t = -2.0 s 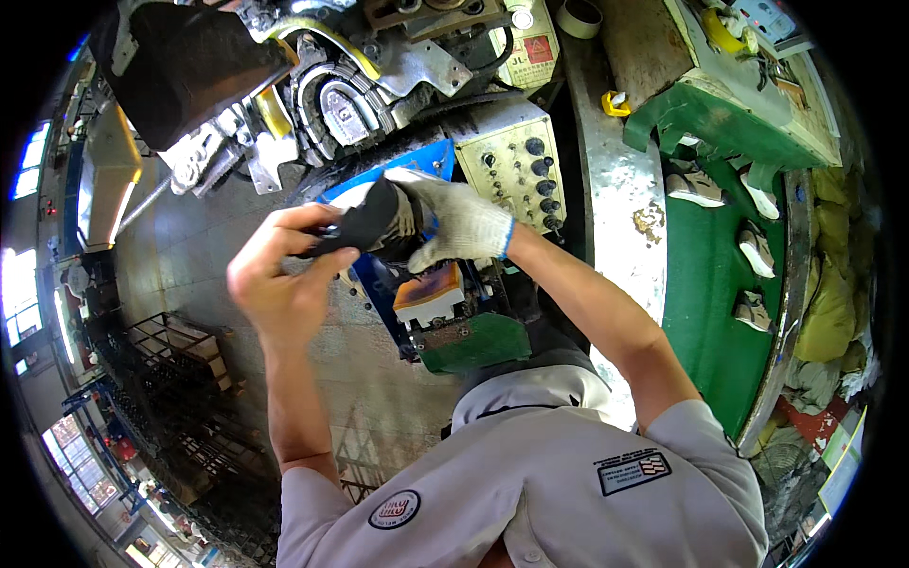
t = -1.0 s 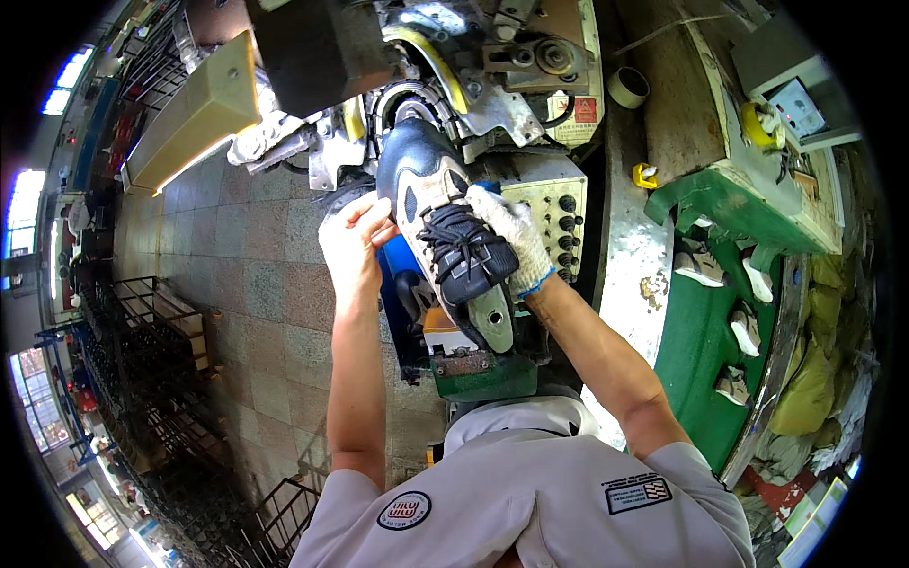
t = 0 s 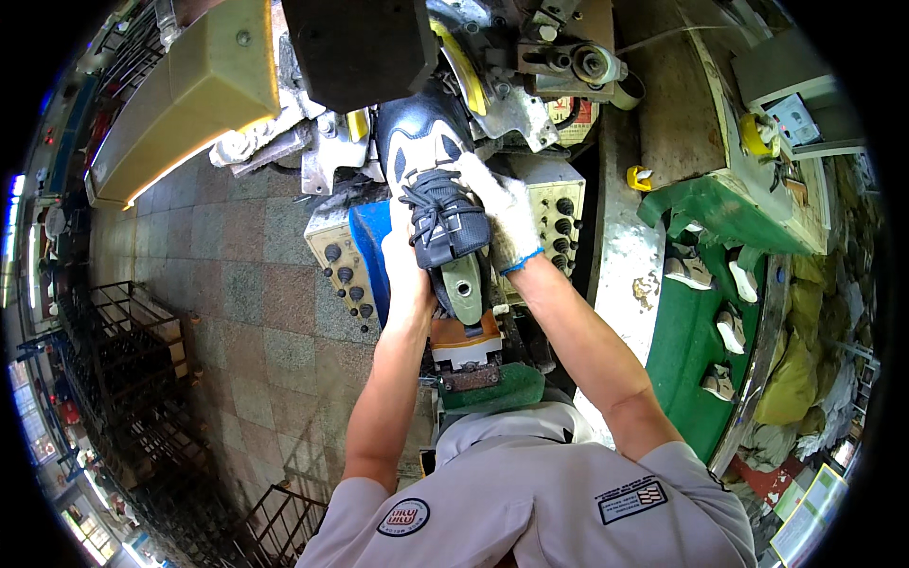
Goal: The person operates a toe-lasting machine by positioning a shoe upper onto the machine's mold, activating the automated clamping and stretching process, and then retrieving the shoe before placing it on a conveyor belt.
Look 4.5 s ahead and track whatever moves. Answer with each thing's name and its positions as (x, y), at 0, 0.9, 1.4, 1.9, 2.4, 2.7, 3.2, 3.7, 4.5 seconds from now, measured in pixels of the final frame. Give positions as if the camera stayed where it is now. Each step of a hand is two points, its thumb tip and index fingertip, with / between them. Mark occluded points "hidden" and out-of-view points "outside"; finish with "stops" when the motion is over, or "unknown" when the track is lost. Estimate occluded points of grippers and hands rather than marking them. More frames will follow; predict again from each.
tan and black shoe on a last: (438, 203) (432, 203) (437, 206) (432, 206) (431, 233) (431, 233) (431, 233) (431, 233) hidden
tan and black shoe on a last: (410, 309) (410, 309) (410, 309) (410, 309) (410, 309) (417, 313) (365, 432) (675, 380) (660, 413)
left hand: (405, 211)/(429, 206) (418, 217)/(427, 217) (430, 216)/(427, 207) (403, 201)/(423, 211) (426, 317)/(385, 315) (430, 296)/(409, 301) (346, 391)/(322, 354) (657, 307)/(642, 304) (596, 343)/(582, 343)
right hand: (465, 164)/(450, 173) (479, 186)/(458, 189) (474, 191)/(457, 189) (475, 194)/(465, 188) (601, 299)/(594, 290) (593, 298)/(587, 289) (561, 333)/(545, 291) (692, 334)/(680, 297) (704, 382)/(693, 396)

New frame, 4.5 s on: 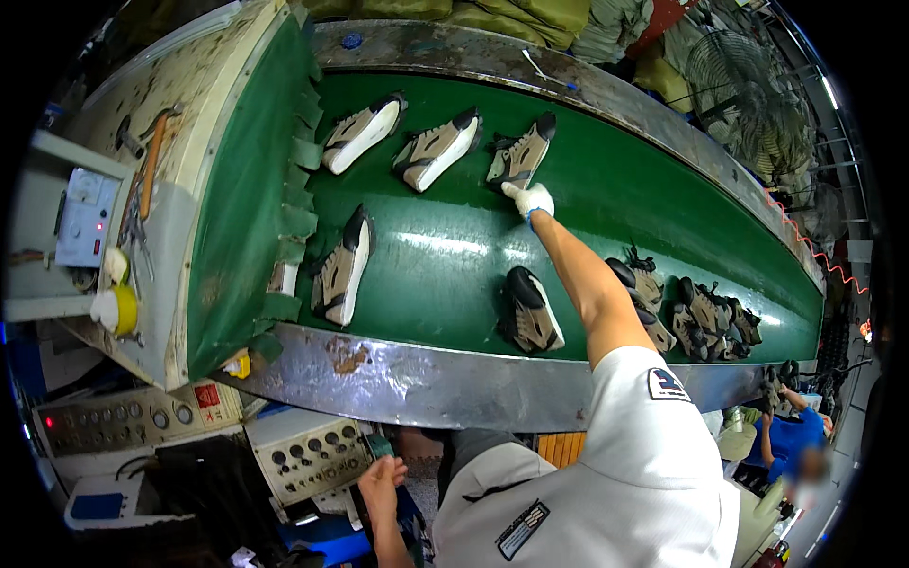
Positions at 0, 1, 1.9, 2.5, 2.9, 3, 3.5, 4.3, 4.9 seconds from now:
tan and black shoe on a last: (523, 153) (306, 513) outside outside outside outside outside outside outside
left hand: (388, 458)/(394, 458) (259, 510)/(259, 483) outside outside outside outside outside/(291, 563) (372, 563)/(373, 560) (395, 563)/(393, 559)
right hand: (504, 186)/(529, 191) (326, 467)/(309, 457) outside outside (277, 567)/(282, 560) (276, 565)/(282, 559) (282, 563)/(281, 556) (287, 521)/(287, 512) (310, 532)/(307, 514)

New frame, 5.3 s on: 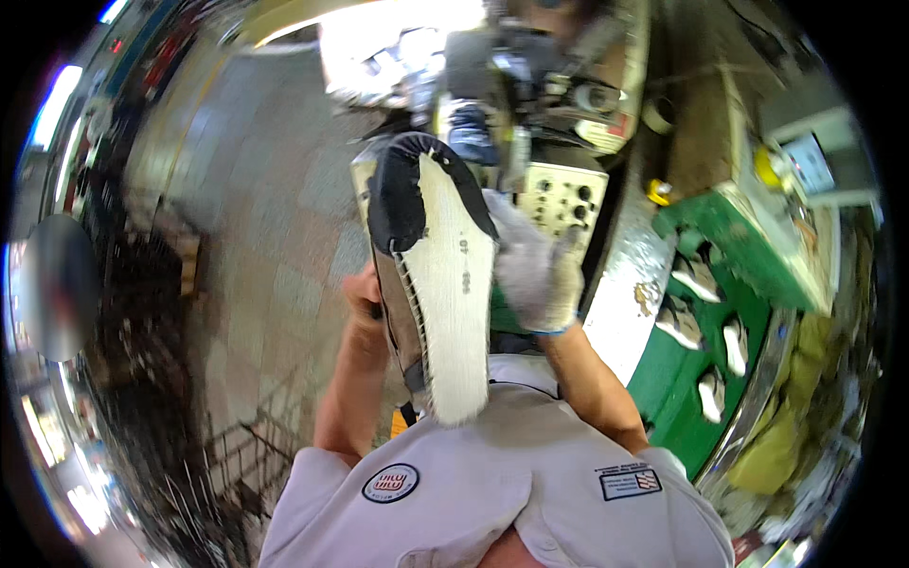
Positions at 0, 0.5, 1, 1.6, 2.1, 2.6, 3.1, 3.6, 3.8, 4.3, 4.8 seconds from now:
tan and black shoe on a last: (430, 270) (618, 315) (647, 399) (653, 417) stops
tan and black shoe on a last: (469, 131) (469, 131) (469, 131) (469, 131) (469, 131) (469, 131) hidden hidden hidden hidden (451, 247)
tan and black shoe on a last: (679, 324) (679, 324) (679, 324) (682, 321) (569, 232) (488, 153) (473, 148) (476, 152) (476, 149) (481, 150) (502, 155)
left hand: (403, 296)/(407, 280) (632, 266)/(634, 263) (608, 310)/(605, 301) (597, 286)/(595, 282) (540, 171)/(536, 177) (438, 124)/(432, 109) (440, 144)/(465, 150) (444, 142)/(471, 152) (446, 145)/(470, 151) (447, 149)/(464, 155) (470, 277)/(442, 268)
right hand: (567, 232)/(496, 192) (676, 314)/(647, 268) (671, 365)/(670, 376) (685, 341)/(680, 320) (617, 232)/(589, 211) (529, 143)/(520, 127) (504, 136)/(498, 126) (505, 143)/(493, 142) (504, 142)/(490, 143) (507, 137)/(492, 144) (602, 240)/(588, 232)

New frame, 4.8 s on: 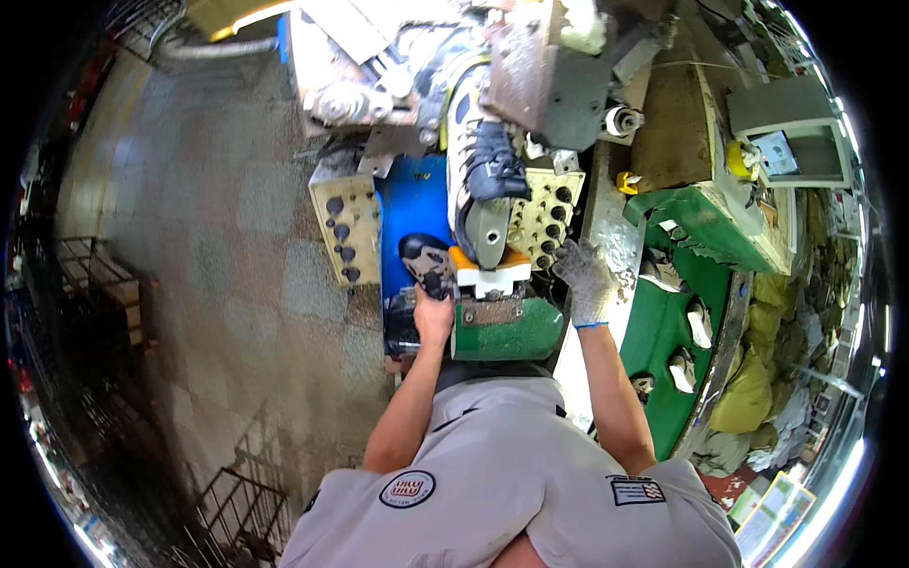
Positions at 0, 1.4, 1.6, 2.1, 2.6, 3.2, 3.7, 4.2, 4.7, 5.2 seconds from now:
tan and black shoe on a last: (429, 267) (639, 349) (634, 375) stops
tan and black shoe on a last: (682, 371) (682, 371) (682, 371) (674, 377) (711, 364) (646, 265) (532, 182) (495, 152) (486, 152) (493, 158)
left hand: (451, 295)/(416, 287) (643, 323)/(631, 314) (613, 326)/(604, 317) (567, 333)/(559, 327) (631, 317)/(620, 308) (592, 204)/(578, 208) (440, 166)/(423, 142) (439, 159)/(462, 165) (429, 158)/(449, 174) (439, 161)/(456, 177)
right hand: (599, 250)/(579, 240) (673, 327)/(661, 317) (659, 346)/(654, 360) (675, 365)/(658, 386) (693, 380)/(691, 357) (648, 258)/(618, 231) (544, 173)/(518, 154) (512, 139)/(500, 133) (506, 149)/(483, 151) (508, 148)/(488, 155)

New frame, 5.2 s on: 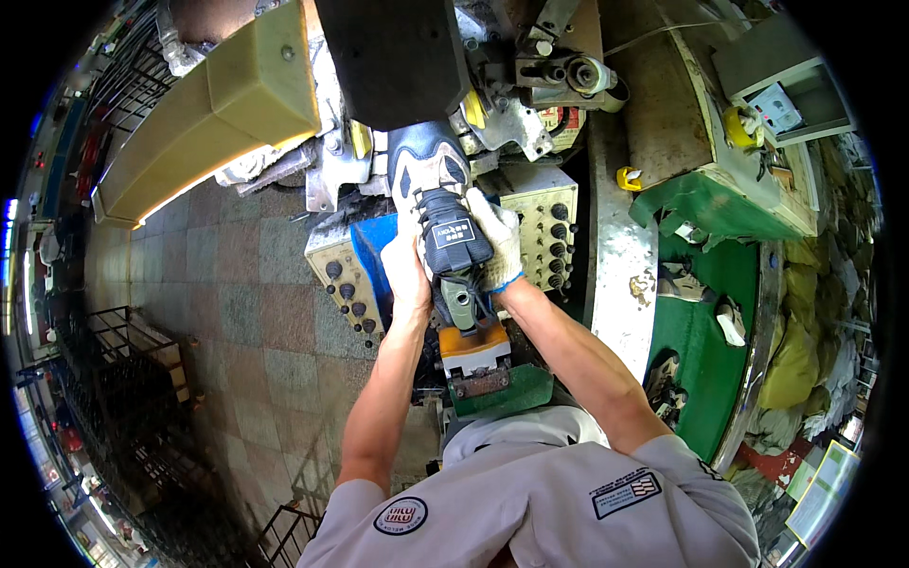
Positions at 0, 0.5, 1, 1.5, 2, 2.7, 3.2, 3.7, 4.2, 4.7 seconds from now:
tan and black shoe on a last: hidden hidden (422, 314) (393, 414) (637, 385) (671, 419) (675, 404) stops
tan and black shoe on a last: (443, 224) (442, 250) (442, 250) (442, 250) (442, 250) hidden hidden hidden hidden hidden
tan and black shoe on a last: (682, 283) (682, 283) (682, 283) (682, 283) (682, 283) (682, 283) (679, 296) (672, 315) (517, 274) (442, 220)
left hand: (407, 223)/(430, 233) (405, 235)/(422, 230) (447, 325)/(416, 333) (375, 462)/(369, 412) (615, 343)/(620, 341) (636, 352)/(627, 342) (597, 365)/(590, 358) (632, 240)/(622, 230) (432, 229)/(424, 214) (378, 203)/(364, 181)
right hand: (470, 196)/(453, 207) (509, 203)/(491, 204) (594, 295)/(581, 288) (600, 361)/(519, 317) (687, 343)/(641, 317) (682, 385)/(681, 393) (671, 293)/(672, 292) (669, 308)/(645, 290) (541, 254)/(518, 229) (474, 205)/(459, 182)

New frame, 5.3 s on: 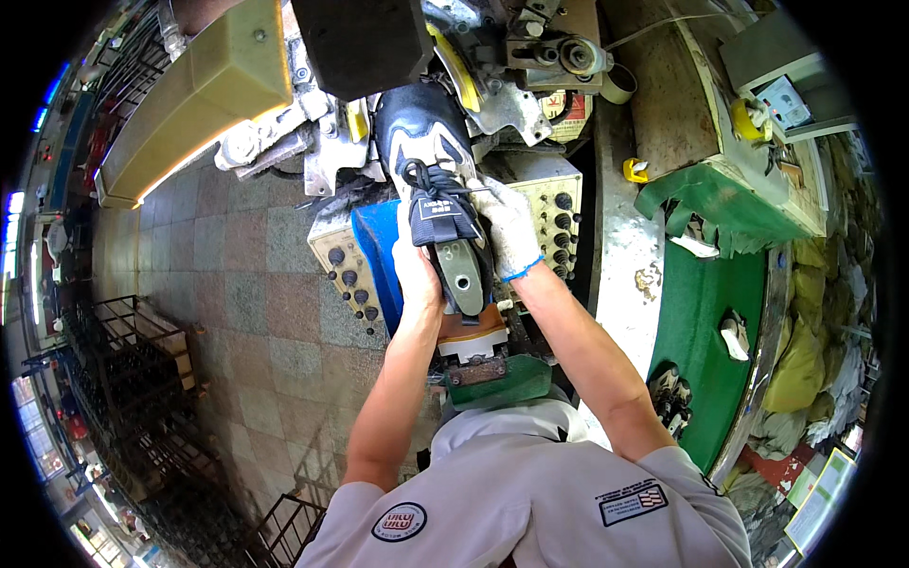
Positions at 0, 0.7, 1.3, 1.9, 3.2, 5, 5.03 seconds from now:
tan and black shoe on a last: hidden hidden hidden (424, 303) (627, 400) (704, 387) (699, 384)
tan and black shoe on a last: (436, 199) (431, 200) (431, 204) (432, 228) (432, 228) hidden hidden
left hand: (399, 211)/(429, 198) (411, 215)/(430, 202) (397, 209)/(424, 203) (450, 305)/(404, 299) (593, 263)/(583, 275) (695, 348)/(682, 338) (685, 350)/(673, 339)
right hand: (471, 185)/(458, 176) (471, 189)/(458, 186) (476, 180)/(464, 182) (614, 281)/(596, 270) (652, 345)/(606, 323) (708, 344)/(696, 340) (712, 344)/(701, 340)

